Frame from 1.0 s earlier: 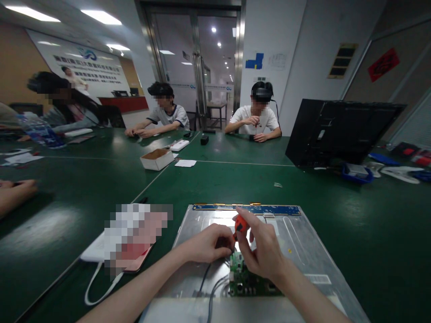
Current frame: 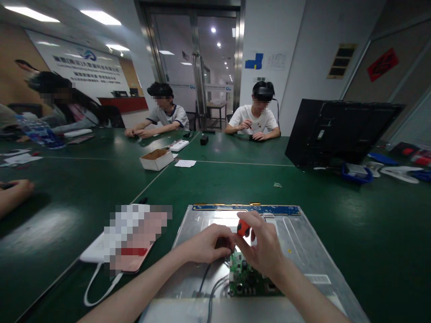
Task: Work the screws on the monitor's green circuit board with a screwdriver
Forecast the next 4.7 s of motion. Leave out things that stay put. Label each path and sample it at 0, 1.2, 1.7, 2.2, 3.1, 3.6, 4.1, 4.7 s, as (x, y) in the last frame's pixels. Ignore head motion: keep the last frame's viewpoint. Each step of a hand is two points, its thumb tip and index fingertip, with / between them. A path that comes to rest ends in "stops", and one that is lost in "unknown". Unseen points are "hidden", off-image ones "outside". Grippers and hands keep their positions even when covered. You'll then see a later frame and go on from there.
orange and black screwdriver: (242, 231) (242, 228) (241, 226) (244, 223) (239, 226) (239, 223) (240, 226) (240, 228)
left hand: (230, 254)/(232, 252) (224, 221)/(224, 224) unknown

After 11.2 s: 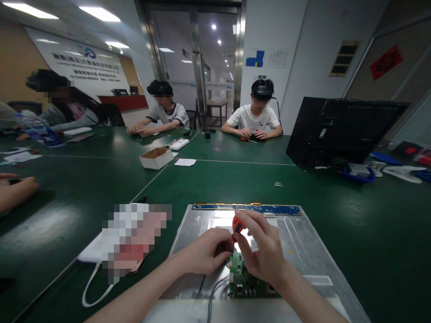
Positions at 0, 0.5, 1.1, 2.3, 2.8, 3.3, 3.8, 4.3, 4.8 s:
right hand: (240, 235)/(235, 215) (241, 236)/(239, 218) (240, 232)/(234, 217) (241, 234)/(247, 218) (240, 238)/(240, 217) (243, 234)/(242, 211) (243, 235)/(240, 210) (243, 237)/(240, 211) (239, 236)/(239, 221)

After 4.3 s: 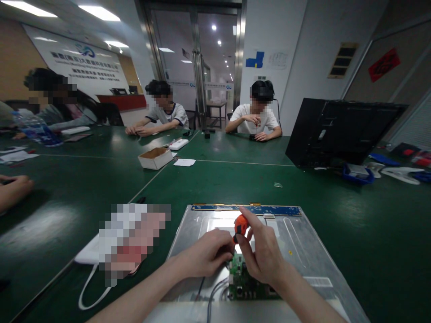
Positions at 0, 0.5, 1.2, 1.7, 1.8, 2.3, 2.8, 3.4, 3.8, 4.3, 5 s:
right hand: (243, 237)/(241, 211) (239, 237)/(239, 221) (244, 240)/(238, 218) (239, 240)/(238, 218) (240, 240)/(238, 217) (240, 237)/(241, 216) (243, 238)/(242, 215) (242, 236)/(241, 214) (241, 236)/(240, 214) (238, 237)/(239, 217) (244, 234)/(250, 212)

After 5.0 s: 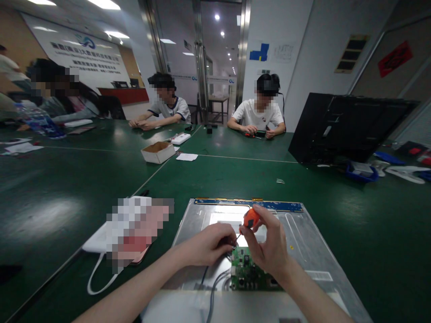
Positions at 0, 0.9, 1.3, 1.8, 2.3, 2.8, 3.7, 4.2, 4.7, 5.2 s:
orange and black screwdriver: (249, 222) (262, 205) (265, 203) (266, 202) (264, 206) (258, 210) (261, 224) (258, 228) (258, 230) (255, 232)
left hand: (229, 248)/(236, 247) (229, 235)/(234, 234) (230, 233)/(233, 239) (230, 233)/(233, 238) (223, 239)/(234, 238) (226, 236)/(235, 238) (233, 289)/(234, 290) (239, 290)/(235, 297) (233, 285)/(235, 295) (235, 289)/(236, 295)
right hand: (247, 228)/(253, 207) (257, 206)/(264, 188) (263, 206)/(267, 186) (265, 204)/(268, 185) (263, 209)/(268, 189) (256, 213)/(260, 191) (258, 226)/(263, 202) (255, 233)/(258, 207) (255, 236)/(258, 208) (252, 237)/(255, 210)

